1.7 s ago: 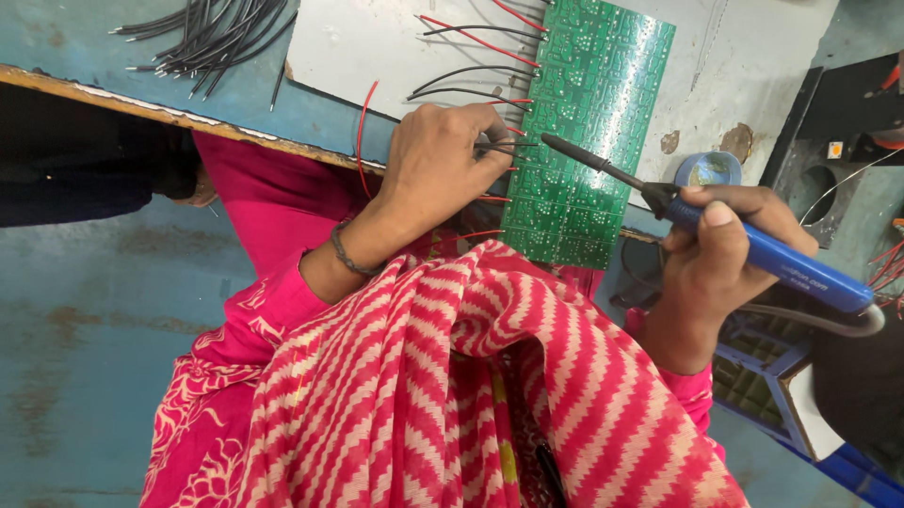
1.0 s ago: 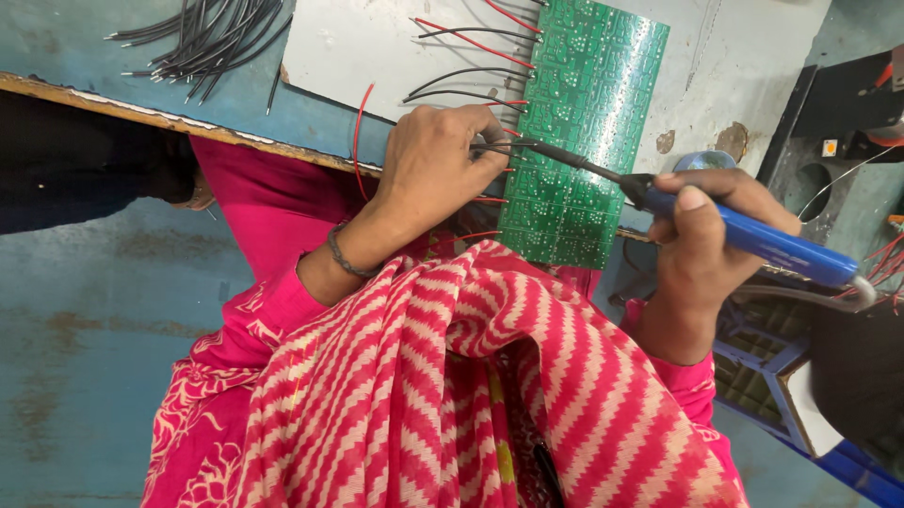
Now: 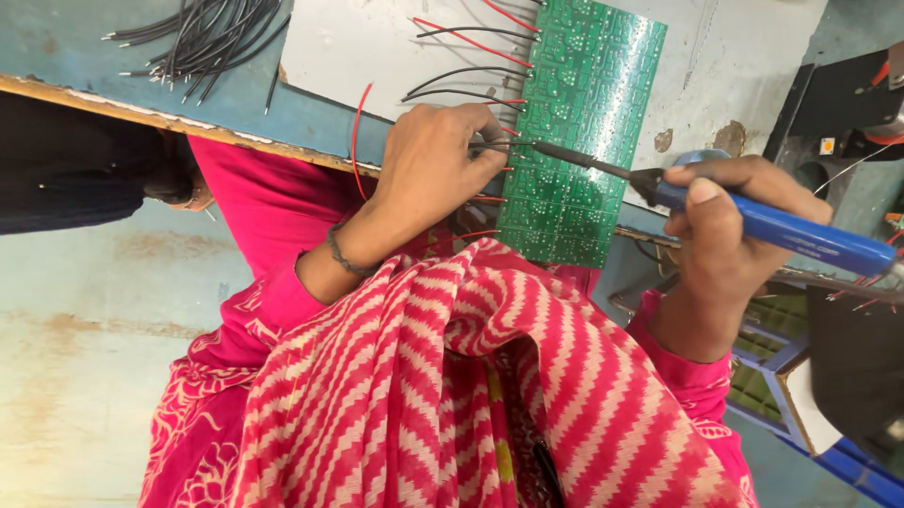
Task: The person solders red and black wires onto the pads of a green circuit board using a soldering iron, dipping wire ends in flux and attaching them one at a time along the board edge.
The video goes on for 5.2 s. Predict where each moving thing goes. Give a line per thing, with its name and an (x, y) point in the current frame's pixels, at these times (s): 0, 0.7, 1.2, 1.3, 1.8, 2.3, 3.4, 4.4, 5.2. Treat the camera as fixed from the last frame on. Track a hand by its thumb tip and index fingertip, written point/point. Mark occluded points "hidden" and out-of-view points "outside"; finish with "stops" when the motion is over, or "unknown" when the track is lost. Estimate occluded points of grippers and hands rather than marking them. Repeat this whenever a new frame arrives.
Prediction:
blue-handled soldering iron: (699, 202) (697, 196) (684, 206) (701, 199) (694, 199) (684, 215) (740, 233) (663, 208) (672, 201)
small bunch of black wires: (484, 144) (484, 144) (485, 142) (485, 141) (487, 141) (487, 141) (479, 143) (494, 127) (490, 123)
left hand: (502, 150)/(493, 143) (504, 149)/(495, 140) (504, 148)/(496, 139) (505, 147)/(497, 137) (503, 149)/(495, 141) (504, 150)/(496, 143) (500, 154)/(493, 141) (502, 135)/(492, 128) (497, 129)/(486, 125)
right hand: (706, 179)/(694, 174) (705, 171)/(688, 164) (680, 181)/(664, 174) (702, 175)/(684, 170) (701, 177)/(680, 176) (669, 199)/(663, 193) (785, 232)/(768, 230) (700, 219)/(690, 196) (709, 210)/(713, 186)

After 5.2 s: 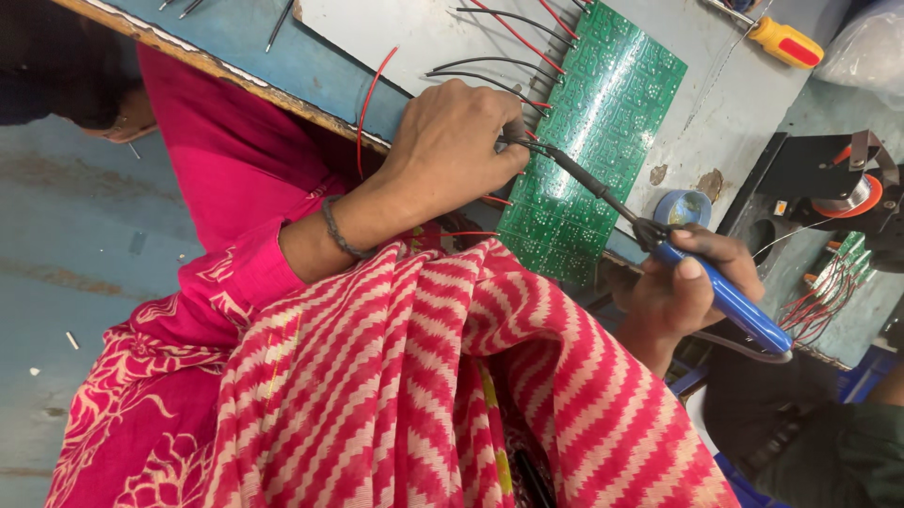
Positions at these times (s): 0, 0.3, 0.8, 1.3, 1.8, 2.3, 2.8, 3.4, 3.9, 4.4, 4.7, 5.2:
blue-handled soldering iron: (664, 250) (655, 248) (671, 250) (663, 255) (707, 245) (736, 298) (719, 252) (740, 242) (726, 243) (682, 227) (679, 221) (701, 229)
small bunch of black wires: (513, 141) (513, 141) (512, 140) (513, 141) (515, 143) (506, 149) (499, 157) (504, 154) (522, 143) (528, 138) stops
right hand: (698, 267)/(700, 243) (677, 259)/(676, 237) (692, 259)/(691, 240) (664, 254)/(671, 234) (751, 257)/(751, 244) (765, 312)/(756, 295) (734, 258)/(733, 245) (762, 247)/(755, 231) (779, 254)/(754, 246) (733, 234)/(705, 223) (729, 226)/(707, 213) (750, 235)/(727, 225)

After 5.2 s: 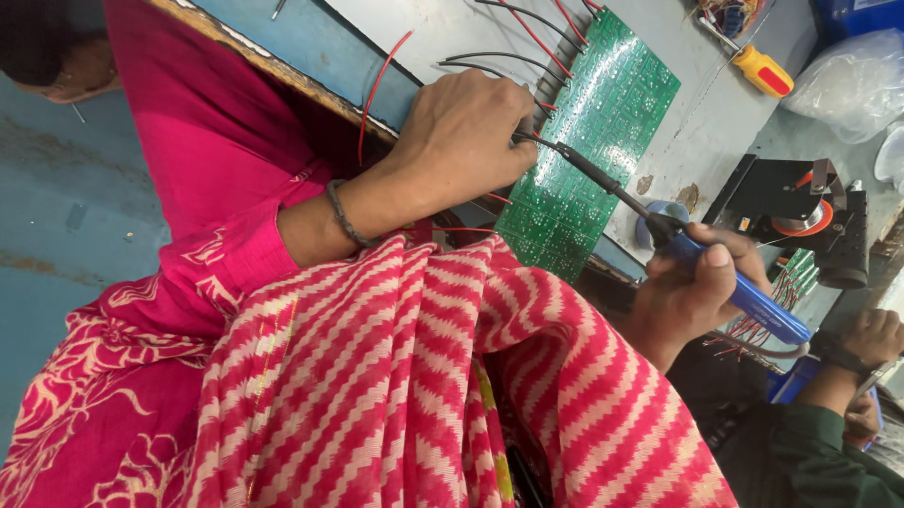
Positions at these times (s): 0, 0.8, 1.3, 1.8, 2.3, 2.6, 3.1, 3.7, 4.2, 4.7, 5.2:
blue-handled soldering iron: (678, 243) (659, 245) (672, 250) (662, 246) (686, 257) (721, 260) (730, 275) (687, 245) (681, 244) (683, 286) (624, 306)
small bunch of black wires: (527, 135) (528, 138) (527, 137) (525, 138) (527, 139) (527, 141) (516, 144) (479, 129) (477, 128) (427, 127) (372, 68)
left hand: (521, 143)/(508, 136) (523, 146)/(510, 138) (524, 147)/(513, 137) (525, 148)/(513, 138) (527, 149)/(514, 141) (530, 152)/(516, 142) (526, 158)/(514, 145) (489, 148)/(482, 147) (475, 139)/(475, 151) (440, 85)/(439, 112) (403, 75)/(395, 86)
right hand: (723, 251)/(701, 240) (696, 254)/(706, 247) (712, 258)/(714, 255) (697, 252)/(696, 248) (725, 266)/(715, 257) (764, 277)/(743, 257) (764, 291)/(744, 268) (707, 260)/(704, 248) (700, 256)/(697, 244) (706, 308)/(691, 284) (645, 310)/(629, 300)

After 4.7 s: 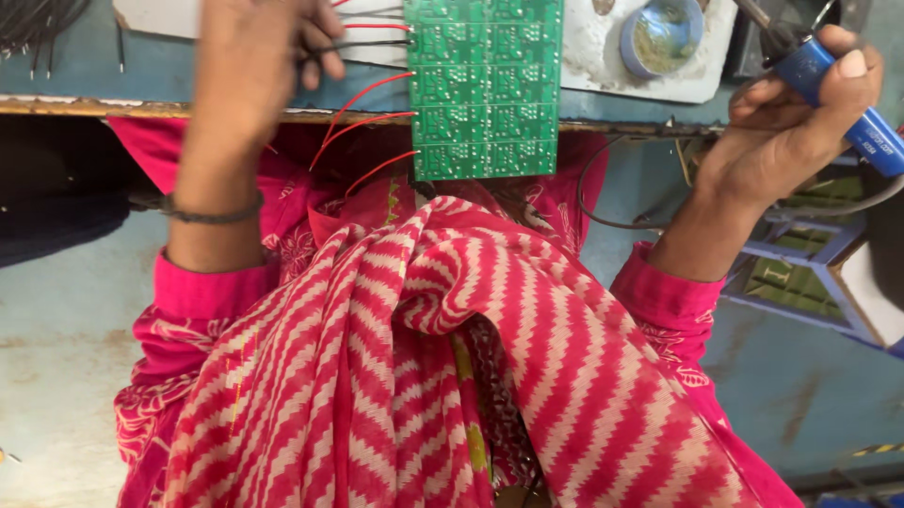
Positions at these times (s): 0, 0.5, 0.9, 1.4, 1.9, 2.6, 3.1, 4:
blue-handled soldering iron: (802, 63) (714, 143) (711, 132) (714, 95) (702, 93) (645, 87) (631, 102) (630, 98)
small bunch of black wires: (311, 51) (182, 15) (320, 87) (379, 101) (381, 70) (389, 56) (394, 57) (397, 60)
left hand: outside/(315, 26) (224, 2)/(228, 21) (364, 79)/(355, 77) (411, 93)/(404, 90) (408, 67)/(398, 66) (402, 57)/(403, 51) (408, 56)/(402, 52) (415, 60)/(404, 57)
right hand: (859, 76)/(820, 53) (753, 133)/(718, 131) (756, 122)/(719, 130) (787, 82)/(732, 97) (779, 74)/(727, 87) (702, 67)/(667, 78) (661, 77)/(665, 76) (661, 73)/(656, 76)

